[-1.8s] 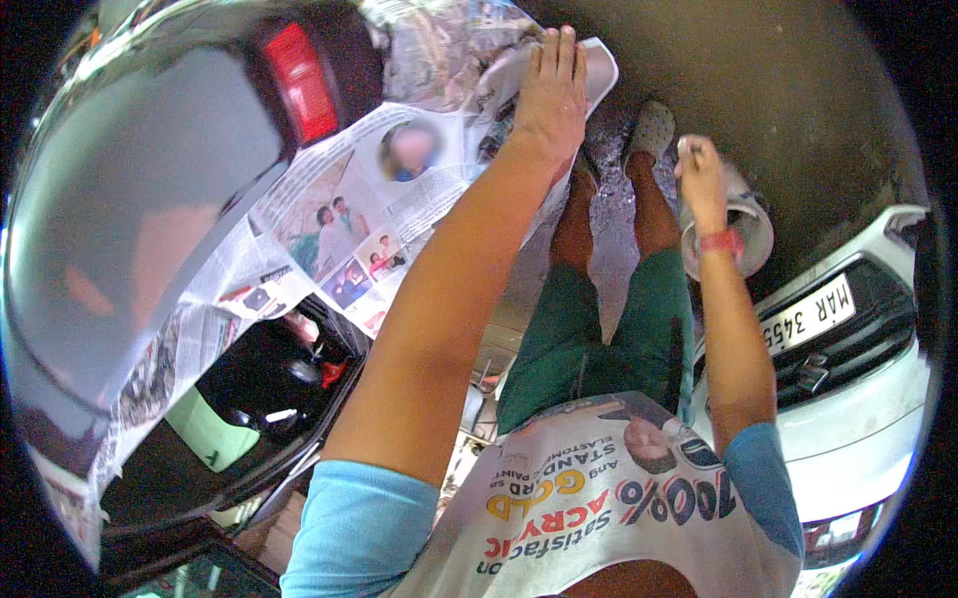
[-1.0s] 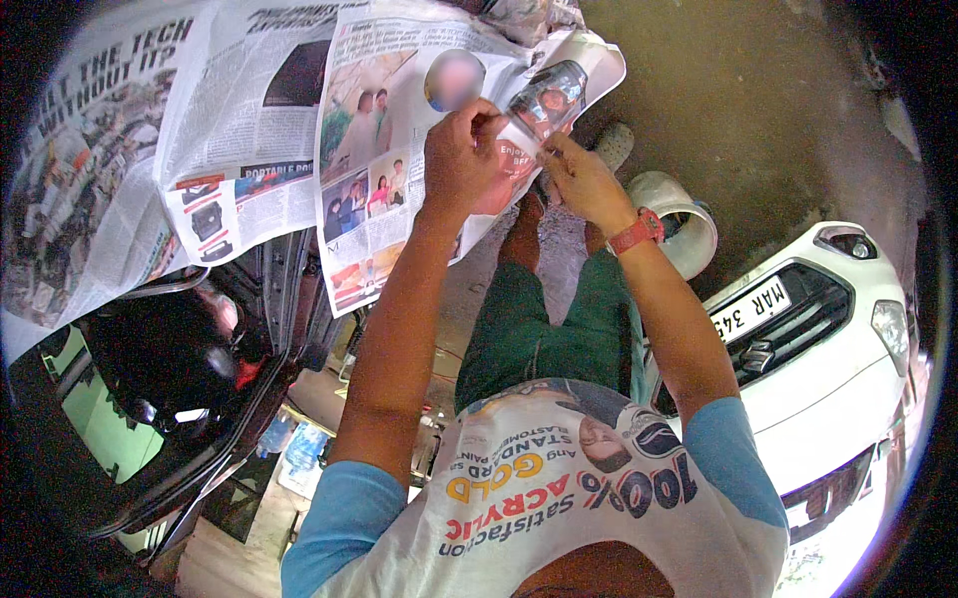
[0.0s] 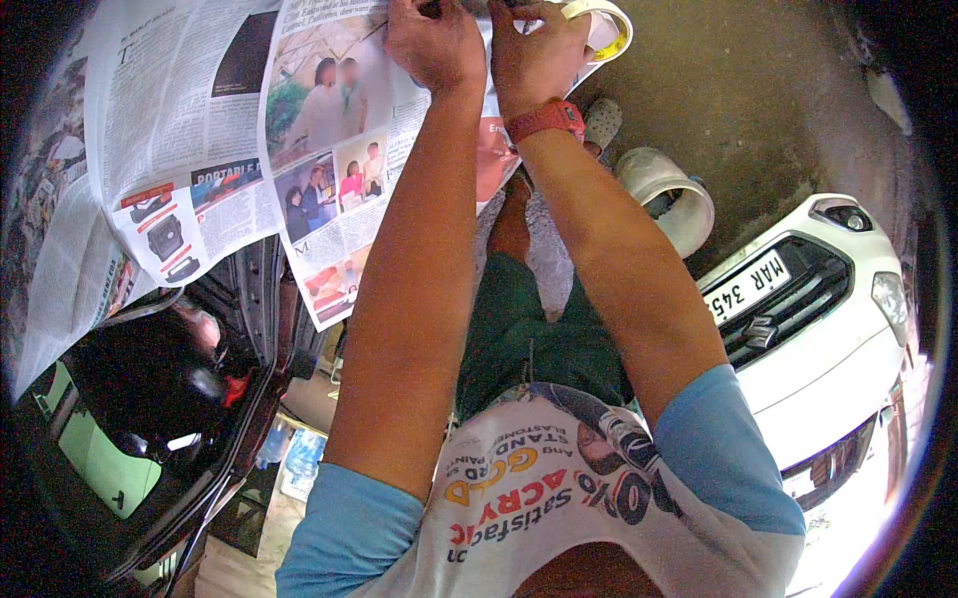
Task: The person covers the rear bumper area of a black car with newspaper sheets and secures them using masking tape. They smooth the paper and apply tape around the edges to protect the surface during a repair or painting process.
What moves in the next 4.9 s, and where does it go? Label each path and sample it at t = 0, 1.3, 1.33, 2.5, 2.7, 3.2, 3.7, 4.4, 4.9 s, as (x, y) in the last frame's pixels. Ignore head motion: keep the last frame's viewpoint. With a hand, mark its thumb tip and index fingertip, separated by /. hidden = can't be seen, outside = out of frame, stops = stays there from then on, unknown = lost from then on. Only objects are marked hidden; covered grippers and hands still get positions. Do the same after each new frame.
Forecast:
masking tape roll: (602, 30) (427, 208) (434, 202) (475, 9) (481, 10) (461, 245) (478, 264) (538, 224) (529, 226)
newspaper sheet with round portrait and red advert: (382, 142) (382, 142) (382, 142) (382, 142) (382, 142) (382, 142) (382, 142) (412, 122) (435, 114)
left hand: outside (398, 183)/(384, 185) (396, 179)/(380, 182) outside outside/(213, 22) (437, 246)/(425, 242) (329, 297)/(322, 304) (286, 224)/(279, 238) (282, 221)/(274, 225)
right hand: (498, 9)/(521, 20) (429, 233)/(414, 183) (434, 225)/(420, 183) outside outside (453, 276)/(441, 226) (472, 302)/(465, 291) (539, 236)/(535, 221) (525, 238)/(526, 229)

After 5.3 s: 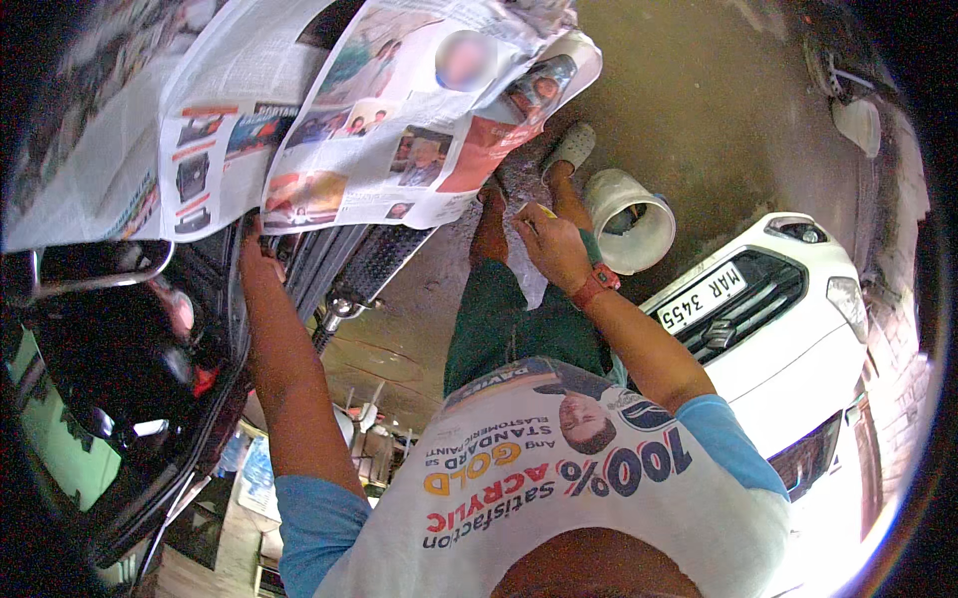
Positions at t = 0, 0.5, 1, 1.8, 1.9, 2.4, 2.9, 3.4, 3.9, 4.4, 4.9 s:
masking tape roll: (539, 215) (627, 221) (666, 206) (515, 184) (536, 185) (729, 231) (712, 213) (717, 230) (722, 194) (596, 163) (539, 174)
newspaper sheet with round portrait and red advert: (419, 120) (408, 123) (408, 123) (418, 115) (422, 113) (420, 122) (419, 127) (409, 131) (407, 136) (407, 136) (416, 130)
left hand: (271, 224)/(260, 231) (394, 256)/(370, 244) (505, 197)/(484, 182) (366, 188)/(364, 192) (313, 204)/(305, 215) (278, 203)/(268, 223) (304, 174)/(284, 196) (298, 182)/(280, 234) (438, 196)/(421, 200) (579, 166)/(568, 163) (344, 228)/(349, 230)
right hand: (517, 224)/(524, 218) (617, 222)/(623, 214) (660, 210)/(668, 185) (500, 231)/(490, 208) (513, 228)/(503, 206) (711, 226)/(717, 230) (695, 212)/(704, 217) (703, 221)/(712, 224) (713, 198)/(716, 168) (609, 176)/(584, 146) (541, 192)/(539, 180)

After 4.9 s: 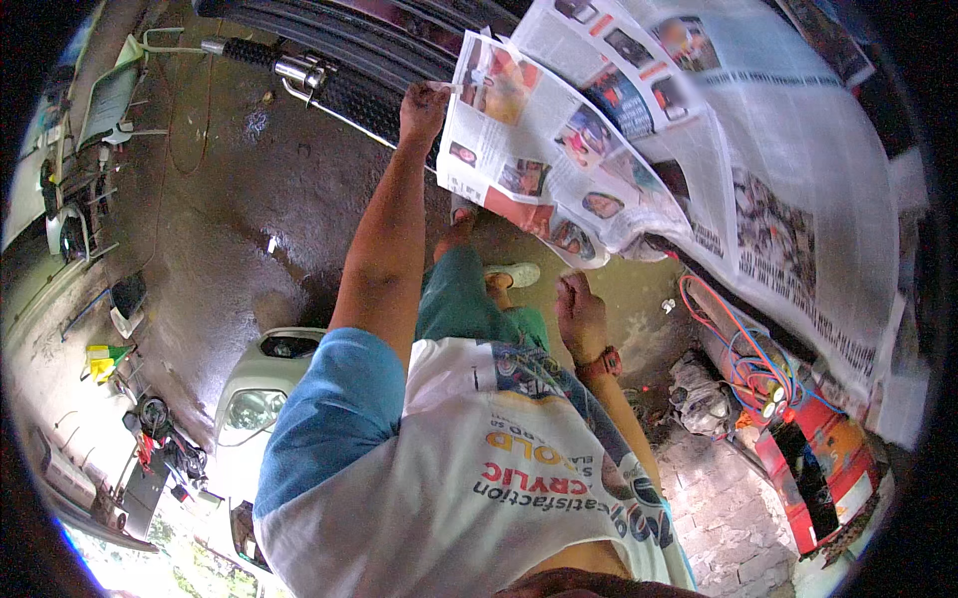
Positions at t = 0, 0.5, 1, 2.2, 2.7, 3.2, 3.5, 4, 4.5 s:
masking tape roll: (569, 281) hidden hidden (620, 392) (642, 374) (661, 358) (671, 372) (681, 379) (700, 326)
long masking tape strip: hidden hidden hidden hidden hidden hidden hidden (670, 380) (663, 345)
left hand: (444, 89)/(436, 91) (464, 65)/(450, 57) (452, 57)/(419, 52) (718, 545)/(747, 541) unknown
right hand: (559, 284)/(562, 280) (564, 289)/(566, 295) (558, 299)/(559, 305) (610, 398)/(636, 376) (633, 380)/(656, 357) (652, 370)/(672, 340) (669, 390)/(686, 354) (679, 385)/(676, 379) (672, 354)/(677, 324)

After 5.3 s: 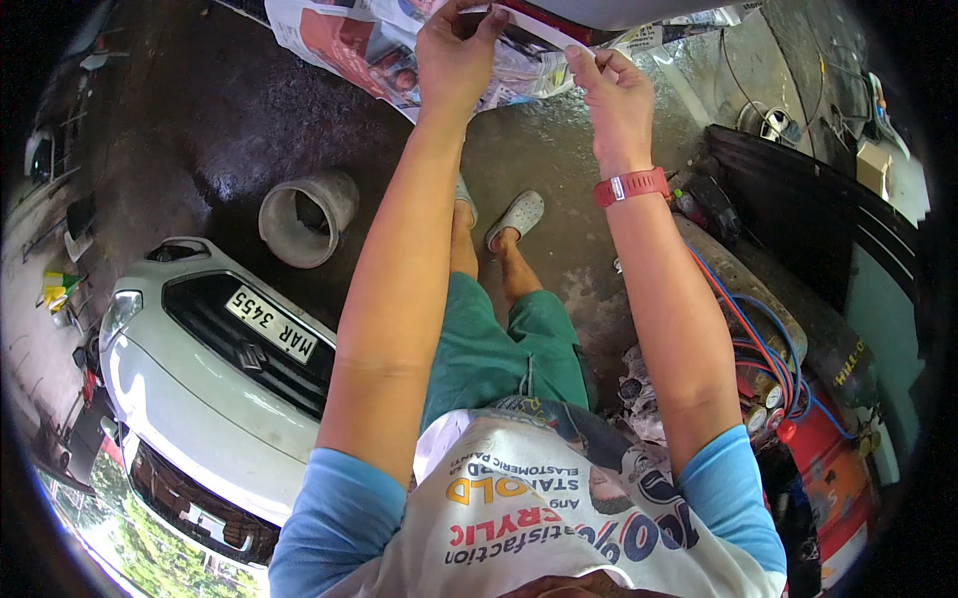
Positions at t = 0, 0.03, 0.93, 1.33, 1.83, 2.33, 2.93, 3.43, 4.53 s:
masking tape roll: hidden hidden (624, 60) (650, 61) (635, 62) (654, 47) (646, 56) (648, 58) (649, 67)
long masking tape strip: (536, 27) (537, 26) (536, 37) (589, 52) (529, 40) outside (578, 27) hidden hidden
left hand: (497, 20)/(487, 13) (498, 18)/(485, 9) (492, 20)/(491, 2) (545, 45)/(562, 23) (485, 28)/(470, 3) outside outside stops
right hand: (569, 49)/(574, 58) (570, 49)/(575, 58) (581, 53)/(572, 73) (609, 57)/(605, 57) (565, 63)/(576, 63) (574, 28)/(593, 34) (590, 32)/(603, 41) stops

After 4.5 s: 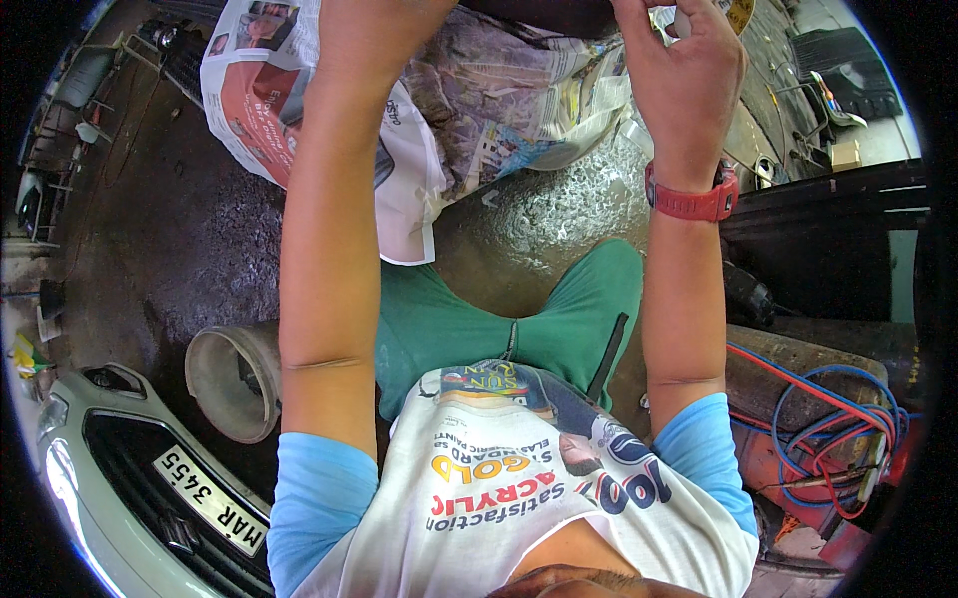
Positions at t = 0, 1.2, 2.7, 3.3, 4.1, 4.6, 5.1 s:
masking tape roll: (733, 15) hidden hidden hidden hidden (595, 164) (548, 197)
right hand: outside/(647, 5) outside/(652, 7) (626, 0)/(642, 6) outside outside (534, 170)/(546, 164) (504, 204)/(513, 204)

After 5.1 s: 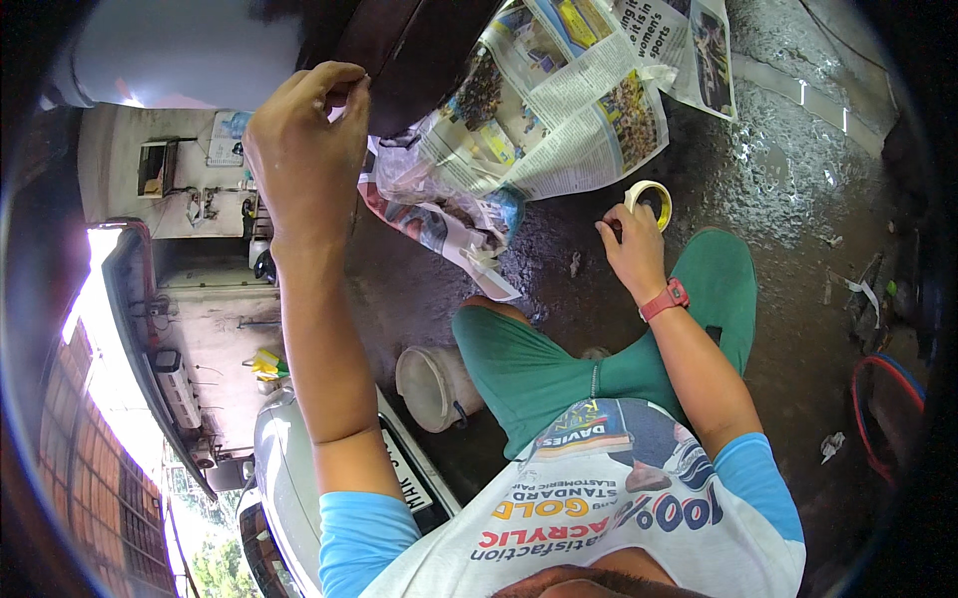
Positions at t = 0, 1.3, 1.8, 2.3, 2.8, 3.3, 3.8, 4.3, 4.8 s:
masking tape roll: (648, 205) (656, 204) (662, 205) (663, 207) (625, 223) (536, 257) (448, 203) (212, 127) (216, 142)
long masking tape strip: hidden hidden hidden (354, 85) (341, 103) stops
curled masking tape strip: hidden hidden hidden hidden hidden hidden (386, 195) (349, 140) (321, 111)
left hand: (363, 83)/(355, 74) (356, 81)/(355, 97) (343, 72)/(327, 96) (356, 91)/(332, 98) (385, 147)/(375, 152) (518, 250)/(508, 246) (380, 197)/(372, 191) (380, 155)/(369, 121) (409, 88)/(362, 84)
right hand: (601, 226)/(611, 223) (607, 222)/(618, 222) (614, 223)/(626, 223) (617, 225)/(629, 224) (620, 236)/(622, 206) (545, 276)/(533, 224) (446, 238)/(445, 179) (289, 124)/(288, 117) (291, 146)/(280, 151)

